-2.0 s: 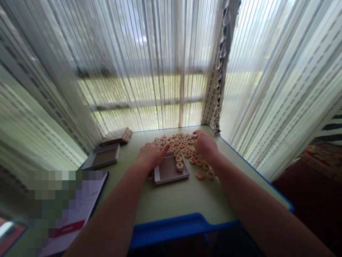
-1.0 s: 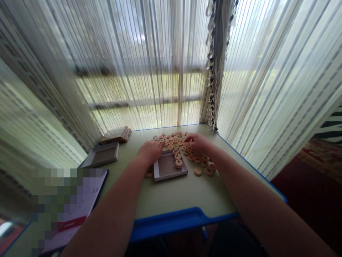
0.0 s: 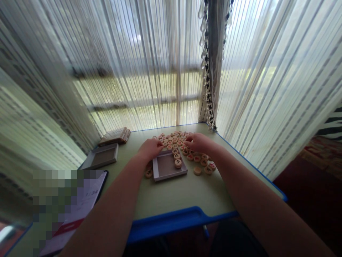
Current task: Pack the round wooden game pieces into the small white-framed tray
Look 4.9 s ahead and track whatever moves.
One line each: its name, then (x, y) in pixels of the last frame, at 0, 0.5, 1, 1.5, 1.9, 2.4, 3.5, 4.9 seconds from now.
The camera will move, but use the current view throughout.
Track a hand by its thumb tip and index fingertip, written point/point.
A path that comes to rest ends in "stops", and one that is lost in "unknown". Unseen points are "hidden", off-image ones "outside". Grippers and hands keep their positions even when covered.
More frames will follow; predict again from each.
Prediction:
round wooden game piece: hidden (160, 139) (164, 142) (165, 143) (167, 146) (168, 164) (172, 171) (172, 170)
left hand: (164, 147)/(163, 147) (161, 143)/(160, 139) (165, 145)/(164, 140) (165, 147)/(166, 143) (166, 148)/(166, 145) (161, 145)/(158, 142) (160, 153)/(164, 153) (161, 153)/(167, 151)
right hand: (185, 142)/(187, 145) (187, 139)/(185, 139) (171, 149)/(168, 142) (167, 152)/(166, 147) (167, 152)/(167, 148) (168, 169)/(167, 164) (176, 166)/(167, 176) (179, 169)/(172, 175)

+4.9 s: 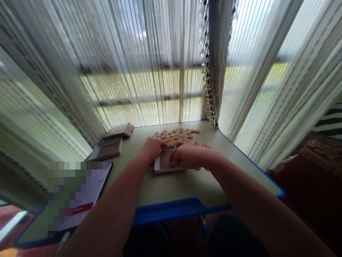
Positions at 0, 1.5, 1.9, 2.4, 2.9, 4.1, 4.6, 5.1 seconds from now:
round wooden game piece: (174, 163) (181, 165) stops
round wooden game piece: hidden hidden hidden hidden hidden (156, 139) (173, 135) (176, 135)
left hand: (163, 148)/(169, 147) (164, 147)/(169, 147) (153, 131)/(156, 135) (142, 129)/(150, 135) (149, 131)/(154, 136) (159, 140)/(158, 139) (176, 138)/(174, 135) (174, 133)/(175, 137)
right hand: (180, 163)/(174, 169) (193, 137)/(186, 132) (191, 136)/(191, 132) (185, 138)/(185, 135) (182, 138)/(178, 136) (178, 140)/(174, 138) (176, 136)/(173, 133) (175, 140)/(174, 135)

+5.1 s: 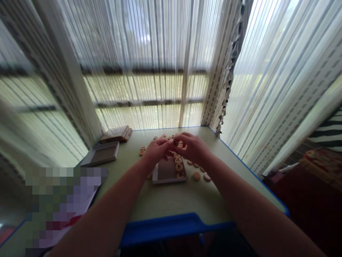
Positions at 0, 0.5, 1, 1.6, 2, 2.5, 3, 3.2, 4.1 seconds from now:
round wooden game piece: (176, 143) (177, 160) (179, 173) (180, 171) (181, 170) stops
left hand: (174, 141)/(175, 145) (165, 156)/(163, 155) (165, 154)/(164, 155) (167, 155)/(167, 152) (174, 170)/(170, 168) (175, 173)/(171, 173) (178, 174)/(173, 174) (177, 172)/(171, 173) (178, 168)/(169, 170)
right hand: (175, 149)/(175, 143) (176, 164)/(174, 159) (185, 180)/(178, 172) (183, 176)/(178, 169) (184, 175)/(179, 173) (185, 165)/(182, 165) (184, 174)/(181, 171) (184, 175)/(182, 169) (182, 164)/(185, 165)

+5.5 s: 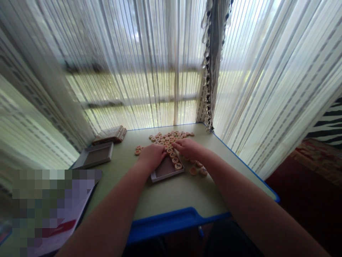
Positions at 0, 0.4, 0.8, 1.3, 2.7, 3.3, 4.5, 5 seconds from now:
round wooden game piece: hidden hidden hidden hidden hidden hidden (177, 140) (166, 156)
left hand: (168, 153)/(162, 153) (168, 153)/(163, 154) (163, 149)/(160, 149) (161, 152)/(166, 148) (158, 137)/(161, 145) (158, 138)/(161, 145) (162, 151)/(164, 149) (153, 141)/(156, 142)
right hand: (172, 144)/(174, 148) (174, 142)/(176, 147) (185, 140)/(186, 142) (186, 138)/(183, 137) (195, 140)/(191, 137) (193, 138)/(191, 132) (176, 143)/(175, 139) (165, 160)/(165, 159)

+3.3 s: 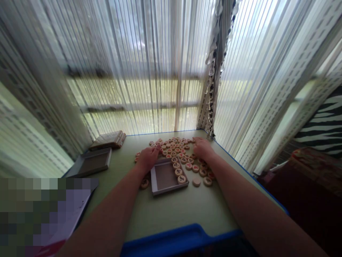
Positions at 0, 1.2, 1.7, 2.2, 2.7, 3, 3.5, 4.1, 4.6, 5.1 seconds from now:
round wooden game piece: hidden (180, 148) (168, 164) (167, 169) (168, 168) (168, 165) (168, 164) stops
left hand: (160, 145)/(162, 153) (164, 160)/(165, 157) (155, 148)/(157, 149) (156, 151)/(155, 154) (170, 172)/(164, 169) (170, 167)/(167, 166) stops
right hand: (195, 145)/(193, 139) (178, 151)/(177, 146) (167, 169)/(167, 167) (174, 157)/(168, 156) (181, 153)/(175, 153) (178, 154)/(174, 155) (182, 150)/(177, 153) (180, 152)/(177, 154) stops

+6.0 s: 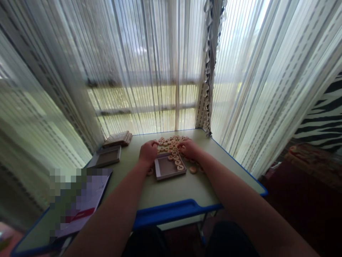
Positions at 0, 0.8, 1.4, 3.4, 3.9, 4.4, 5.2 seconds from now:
left hand: (155, 145)/(160, 145) (153, 135)/(162, 144) (138, 130)/(153, 139) unknown
right hand: (181, 149)/(178, 147) (181, 149)/(177, 148) (181, 149)/(177, 147) (180, 142)/(181, 138) (178, 144)/(178, 143) (176, 141)/(176, 142) (176, 143)/(176, 144)

